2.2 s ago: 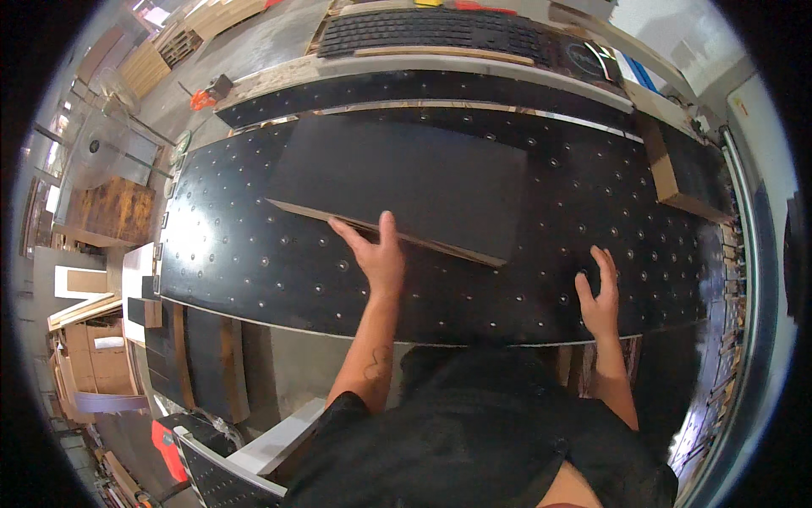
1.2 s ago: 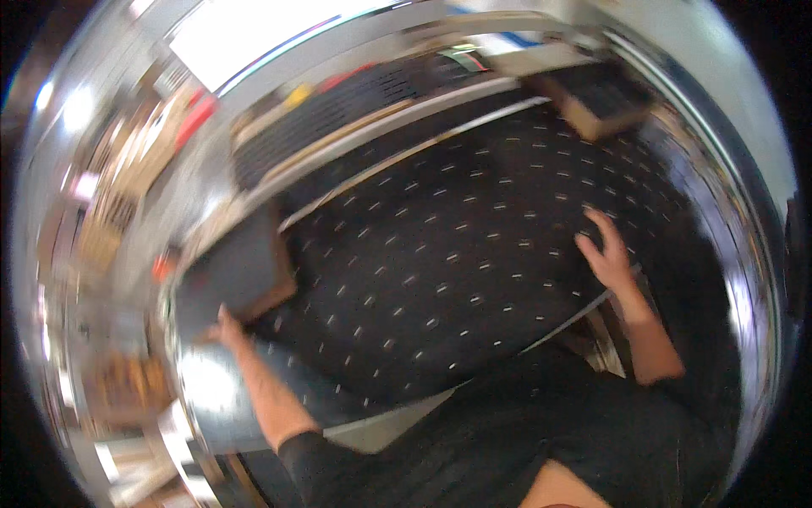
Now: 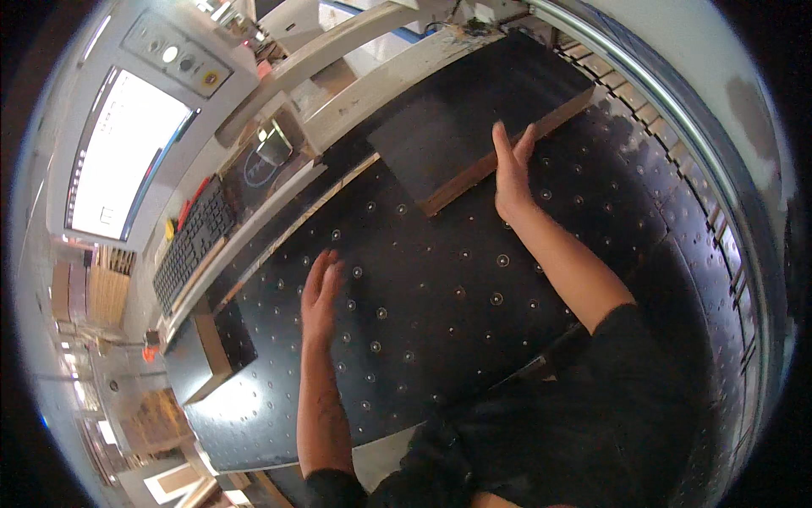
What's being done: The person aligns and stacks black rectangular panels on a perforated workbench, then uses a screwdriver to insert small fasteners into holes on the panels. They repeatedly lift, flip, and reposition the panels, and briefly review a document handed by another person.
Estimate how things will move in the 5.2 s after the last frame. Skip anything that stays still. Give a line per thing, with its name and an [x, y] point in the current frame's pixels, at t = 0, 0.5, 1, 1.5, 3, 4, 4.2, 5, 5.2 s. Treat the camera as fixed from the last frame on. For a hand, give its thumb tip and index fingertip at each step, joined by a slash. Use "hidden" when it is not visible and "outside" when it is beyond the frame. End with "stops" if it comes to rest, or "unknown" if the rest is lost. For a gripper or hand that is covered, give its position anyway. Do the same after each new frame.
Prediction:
stack of black rectangular panels: [482, 121] [399, 177] [341, 266] [313, 370] [233, 456] [260, 453] [259, 446] [255, 455] [254, 456]
left hand: [330, 271]/[327, 254] [314, 266]/[322, 254] [289, 349]/[285, 339] [276, 425]/[272, 408] [229, 481]/[234, 466] [235, 468]/[245, 459] [232, 467]/[246, 460] [225, 475]/[241, 467] [225, 477]/[242, 467]
right hand: [505, 126]/[530, 129] [521, 97]/[507, 95] [447, 186]/[444, 168] [432, 325]/[430, 297] [320, 493]/[314, 466] [323, 463]/[323, 447] [319, 453]/[333, 432] [303, 462]/[319, 445] [288, 465]/[305, 445]

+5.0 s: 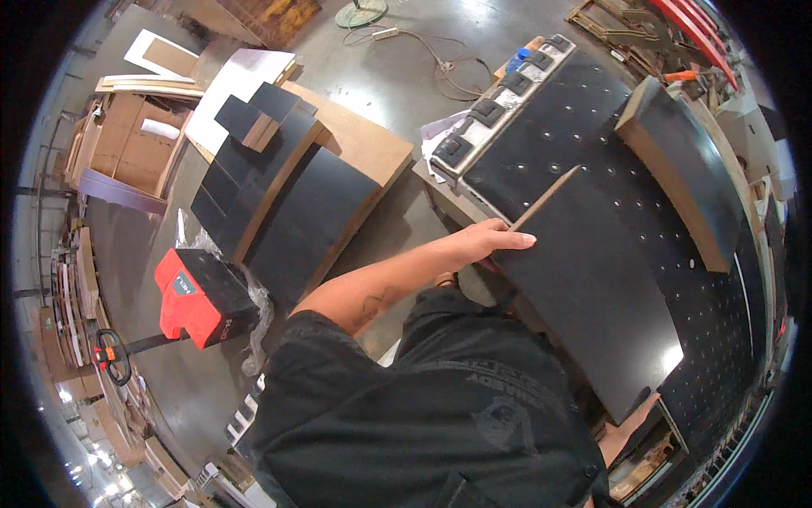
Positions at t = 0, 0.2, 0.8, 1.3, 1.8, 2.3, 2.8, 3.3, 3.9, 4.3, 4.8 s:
stack of black rectangular panels: [683, 171] [683, 171] [683, 171] [683, 171] [683, 171] [683, 171] [683, 171] [683, 171] [657, 195] [646, 206] hidden
stack of black rectangular panels: [596, 292] [590, 288] [586, 299] [675, 252] [700, 208] [706, 203] [710, 187] [711, 181] [695, 174] [684, 178] [667, 202]
left hand: [532, 238]/[521, 242] [530, 241]/[513, 241] [507, 218]/[500, 220] [602, 162]/[598, 170] [640, 118]/[634, 135] [612, 91]/[627, 122] [634, 91]/[633, 95] [628, 73]/[627, 83] [618, 71]/[620, 86] [606, 81]/[603, 96] [572, 56]/[593, 88]
right hand: [658, 394]/[645, 378] [659, 387]/[655, 374] [642, 392]/[630, 373] [722, 337]/[709, 319] [746, 277]/[731, 260] [727, 326]/[721, 296] [742, 289]/[736, 272] [743, 281]/[738, 261] [741, 266]/[728, 239] [734, 274]/[721, 250] [735, 279]/[715, 255]

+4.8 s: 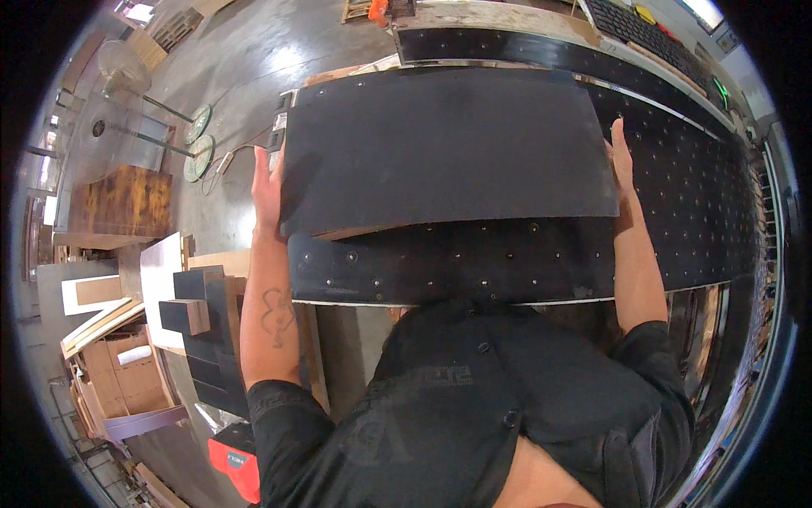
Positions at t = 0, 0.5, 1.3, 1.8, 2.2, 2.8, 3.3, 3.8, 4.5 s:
stack of black rectangular panels: [447, 150] [436, 173] [397, 191] [406, 198] [401, 187] [369, 242] [255, 359] [225, 385] [279, 402]
left hand: [254, 148]/[304, 135] [241, 174]/[295, 157] [199, 211]/[244, 179] [227, 211]/[270, 187] [252, 196]/[280, 189] [248, 285]/[273, 274] [217, 416]/[227, 402] [227, 441]/[233, 429] [313, 440]/[318, 429]
right hand: [614, 119]/[570, 121] [593, 116]/[557, 119] [595, 94]/[563, 92] [573, 104]/[543, 106] [562, 111]/[532, 113] [562, 119]/[528, 116] [307, 204]/[288, 182] [197, 291]/[205, 290] [240, 375]/[240, 367]

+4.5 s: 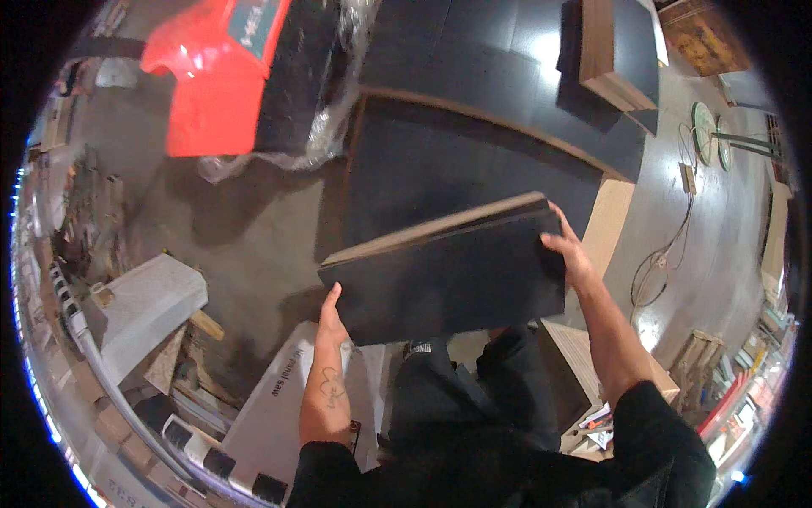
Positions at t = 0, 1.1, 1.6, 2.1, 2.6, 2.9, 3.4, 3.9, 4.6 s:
stack of black rectangular panels: [444, 273] [371, 209] [378, 193] [382, 161] [384, 167] [384, 160] [390, 160] [406, 164] [403, 173]
left hand: [335, 283]/[354, 280] [337, 288]/[360, 275] [317, 270]/[342, 259] [320, 235]/[344, 229] [331, 172]/[332, 181] [355, 145]/[350, 154] [351, 142]/[349, 152] [328, 211]/[334, 220] [342, 273]/[328, 277]
right hand: [544, 238]/[543, 204] [421, 136]/[447, 120] [408, 180]/[441, 184] [412, 136]/[439, 152] [415, 148]/[436, 165] [405, 147]/[434, 166] [406, 152]/[429, 166] [377, 246]/[402, 254] [493, 281]/[500, 279]

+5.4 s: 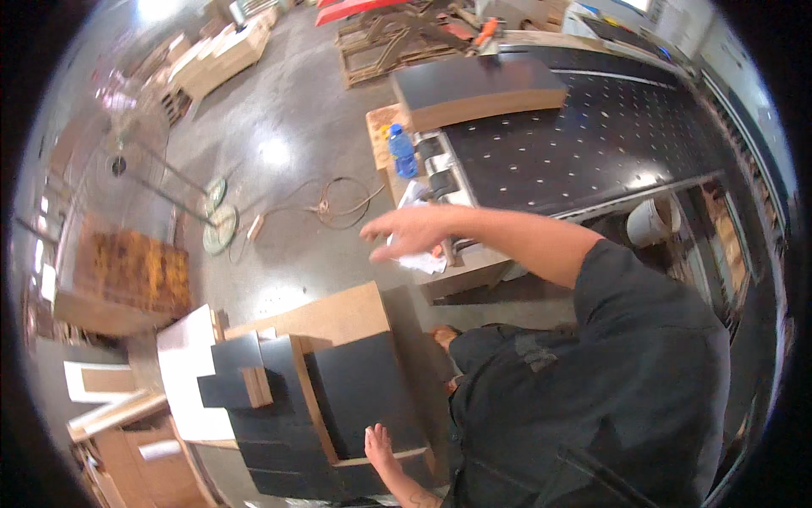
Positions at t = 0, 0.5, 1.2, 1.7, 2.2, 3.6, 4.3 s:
stack of black rectangular panels: [477, 89] [479, 90] [469, 99] [479, 113] [472, 157] [366, 279] [396, 415]
left hand: [365, 429]/[369, 425] [373, 262]/[362, 262] [389, 128]/[384, 142] [413, 150]/[411, 170] [383, 161]/[387, 189] [313, 344]/[332, 338] [441, 454]/[444, 445]
right hand: [374, 260]/[365, 236] [544, 79]/[548, 78] [532, 77]/[534, 88] [542, 82]/[552, 91] [520, 95]/[528, 105] [369, 162]/[382, 174] [342, 390]/[353, 378]

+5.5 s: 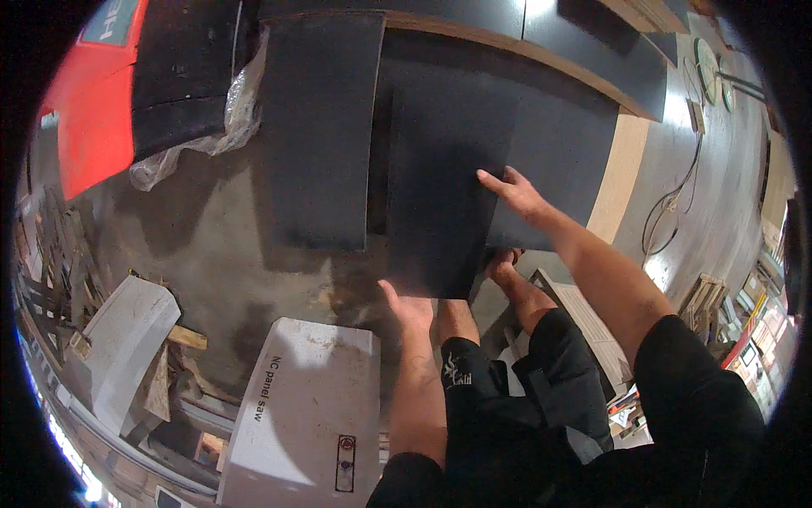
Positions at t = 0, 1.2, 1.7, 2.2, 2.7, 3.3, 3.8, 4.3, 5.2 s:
stack of black rectangular panels: [447, 190] [422, 136] [431, 138] [431, 138] [431, 138] [431, 138] hidden hidden hidden
left hand: [379, 281]/[401, 260] [368, 224]/[389, 213] [429, 333]/[412, 331] [483, 351]/[465, 360] [569, 365]/[532, 329] [572, 488]/[558, 472] outside outside [642, 484]/[654, 467]
right hand: [481, 169]/[498, 168] [450, 104]/[471, 119] [525, 284]/[531, 273] [629, 315]/[625, 292] [688, 467]/[689, 440] outside outside outside outside

